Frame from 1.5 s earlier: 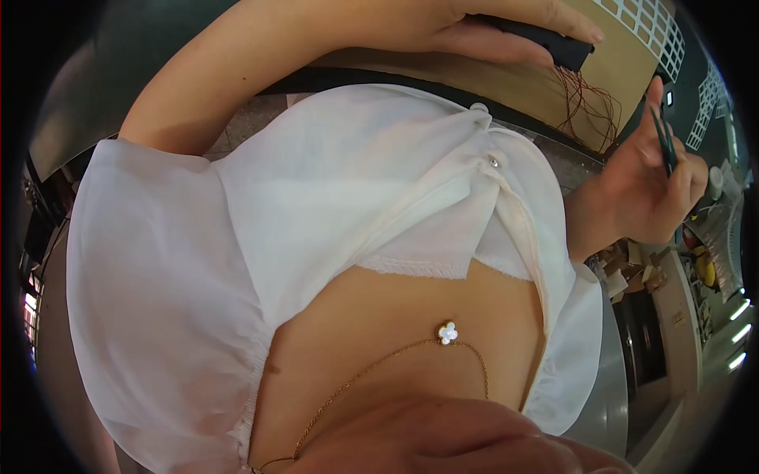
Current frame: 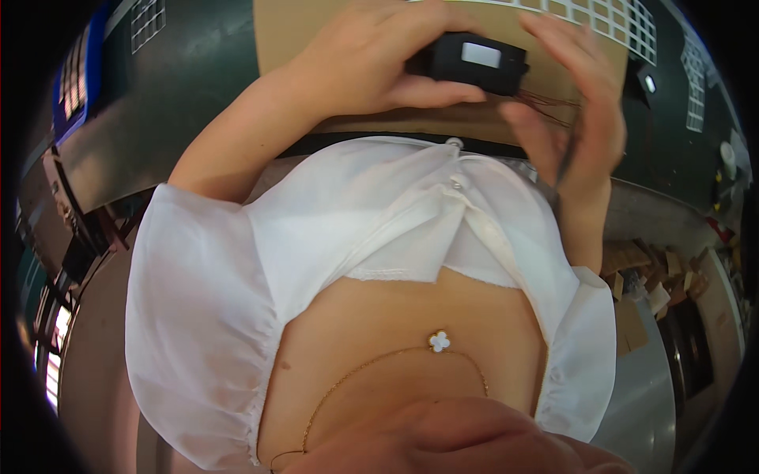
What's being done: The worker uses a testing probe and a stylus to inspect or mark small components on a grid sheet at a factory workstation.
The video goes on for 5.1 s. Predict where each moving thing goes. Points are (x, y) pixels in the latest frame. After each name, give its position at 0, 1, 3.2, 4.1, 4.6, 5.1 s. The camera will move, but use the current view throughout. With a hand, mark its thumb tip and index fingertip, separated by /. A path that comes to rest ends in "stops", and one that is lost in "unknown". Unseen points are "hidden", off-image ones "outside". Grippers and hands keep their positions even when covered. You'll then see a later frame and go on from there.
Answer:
teal tweezers: (567, 160) (703, 131) outside (608, 94) (590, 100) (591, 97)
black module with red wires: (477, 63) (619, 70) stops
black module with red wires: hidden (469, 63) (469, 63) (469, 63) (489, 66) (487, 65)
black rectangular gasket: hidden hidden outside (544, 40) (511, 54) (514, 53)
left hand: (472, 83)/(479, 34) (444, 4)/outside unknown
right hand: (507, 88)/(532, 44) (724, 141)/(697, 72) outside (628, 103)/(636, 103) (598, 107)/(606, 104) (597, 104)/(606, 101)

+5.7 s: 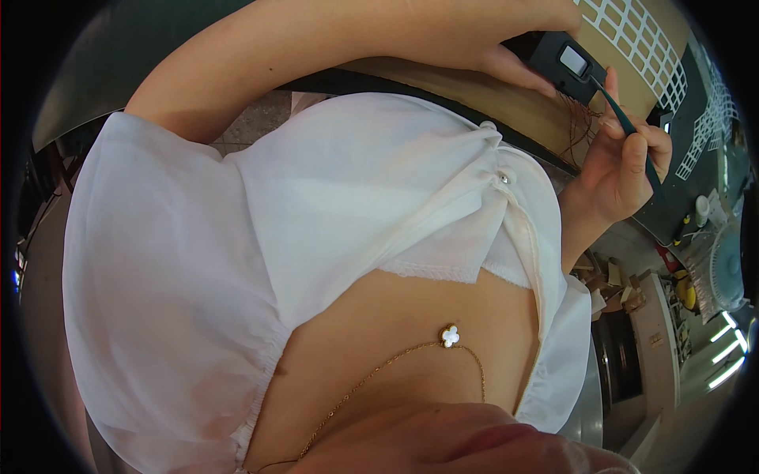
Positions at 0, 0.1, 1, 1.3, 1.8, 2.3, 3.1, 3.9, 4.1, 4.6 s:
teal tweezers: (628, 129) (627, 128) (616, 125) (626, 130) (646, 217) (641, 195) (667, 45) (636, 28) stops
black module with red wires: (562, 64) (562, 64) (538, 55) (532, 54) (528, 47) (651, 117) hidden (670, 130) stops
black rectangular gasket: (574, 60) (574, 59) (547, 50) (545, 48) (541, 46) hidden hidden hidden hidden hidden
left hand: (554, 90)/(551, 48) (553, 89)/(550, 48) (523, 67)/(564, 35) (515, 67)/(557, 55) (503, 80)/(534, 36) (513, 64)/(548, 33) (546, 61)/(529, 8) (537, 63)/(505, 14) (542, 64)/(504, 15) (556, 64)/(515, 15)

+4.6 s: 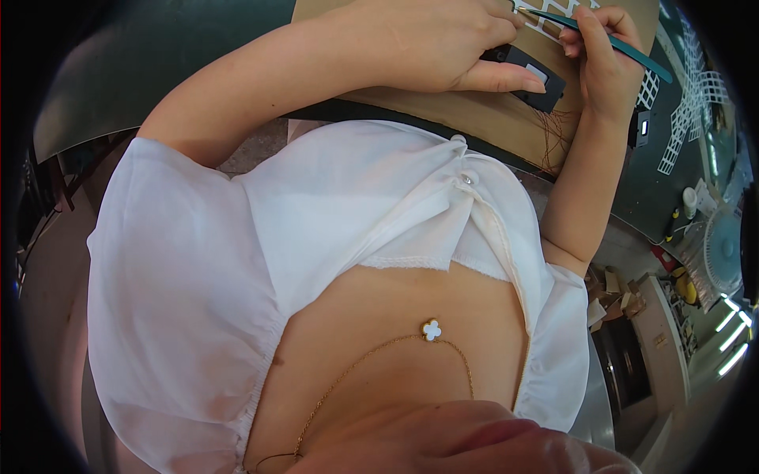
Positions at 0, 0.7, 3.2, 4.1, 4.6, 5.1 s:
teal tweezers: (602, 38) (648, 89) hidden (642, 117) (605, 117) (601, 114)
black module with red wires: (529, 78) (529, 78) (554, 88) (570, 70) (531, 79) (524, 78)
black rectangular gasket: hidden (601, 30) hidden (575, 67) (537, 75) (528, 72)
left hand: (528, 83)/(492, 43) (507, 100)/(497, 59) (554, 114)/(563, 84) (518, 112)/(543, 87) (505, 88)/(515, 56) (501, 109)/(505, 66)
right hand: (578, 8)/(587, 21) (672, 111)/(665, 110) unknown

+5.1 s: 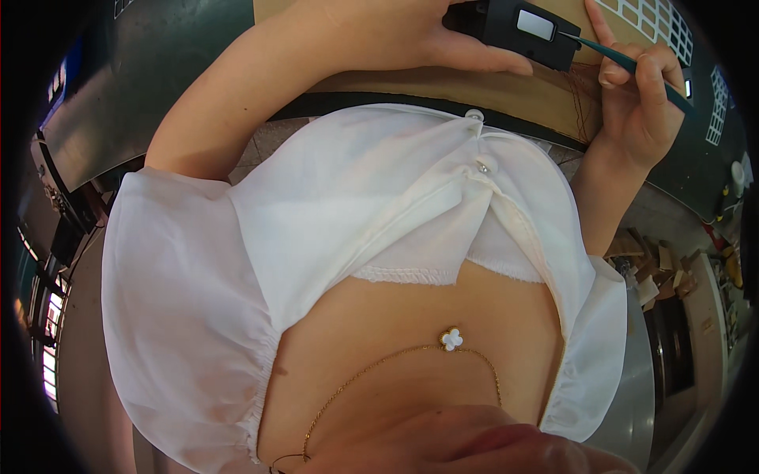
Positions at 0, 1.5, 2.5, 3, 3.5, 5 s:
teal tweezers: (629, 65) (663, 94) (592, 91) (605, 9) hidden outside
black module with red wires: (523, 28) (501, 25) (524, 25) (670, 76) stops
black rectangular gasket: (535, 24) (511, 17) (536, 25) hidden hidden hidden
left hand: (504, 70)/(499, 20) (476, 34)/outside (489, 46)/outside outside outside outside
right hand: (637, 46)/(635, 61) (644, 69)/(628, 40) (526, 62)/(566, 14) (696, 104)/(703, 100) unknown

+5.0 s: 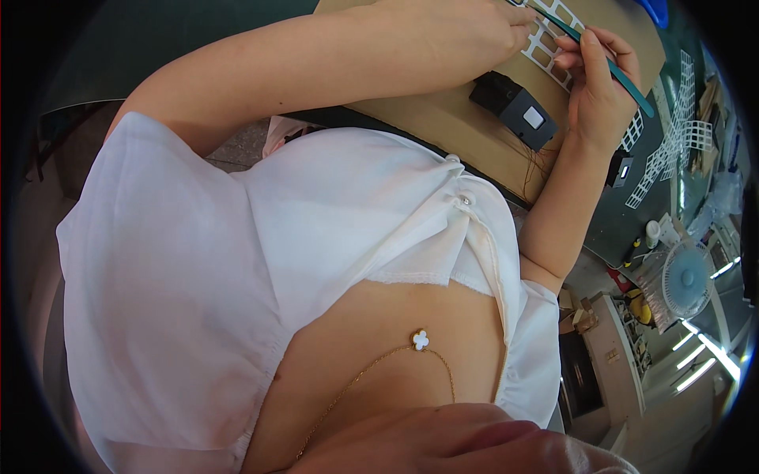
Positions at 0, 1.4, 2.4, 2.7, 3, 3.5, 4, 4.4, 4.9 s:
teal tweezers: (601, 60) hidden (577, 172) (573, 164) (576, 156) (572, 157) (570, 158) (563, 155) (559, 156)
black module with red wires: (517, 110) (517, 110) (521, 109) (519, 103) (519, 97) (515, 99) (514, 101) (508, 100) (501, 100)
black rectangular gasket: (517, 2) hidden (553, 117) (532, 99) (532, 93) (527, 95) (525, 96) (519, 94) (512, 97)
left hand: (501, 47)/(511, 33) (506, 48)/(514, 35) (510, 131)/(514, 94) (509, 126)/(503, 91) (508, 120)/(503, 87) (506, 119)/(504, 86) (504, 119)/(503, 88) (498, 122)/(494, 90) (491, 127)/(491, 93)

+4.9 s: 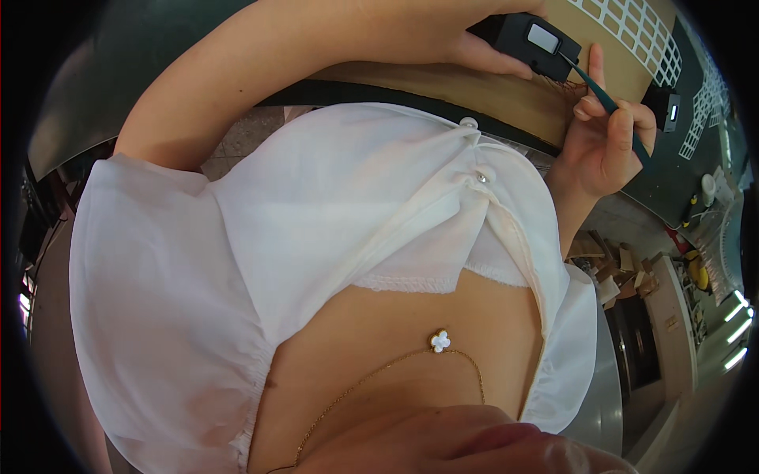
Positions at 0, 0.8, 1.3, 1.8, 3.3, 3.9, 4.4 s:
teal tweezers: (610, 105) (600, 120) (620, 113) (653, 131) hidden (634, 10) (635, 9)
black module with red wires: (531, 44) (525, 59) (565, 56) (579, 46) (697, 134) stops
black rectangular gasket: (543, 38) (534, 56) hidden hidden hidden hidden hidden
left hand: (527, 76)/(518, 37) (476, 88)/(500, 37) (532, 79)/(561, 51) (537, 90)/(579, 58) (561, 6)/outside outside unknown
right hand: (626, 108)/(623, 109) (615, 121)/(611, 126) (638, 119)/(634, 123) (667, 143)/(665, 139) (724, 168)/(714, 123) outside outside

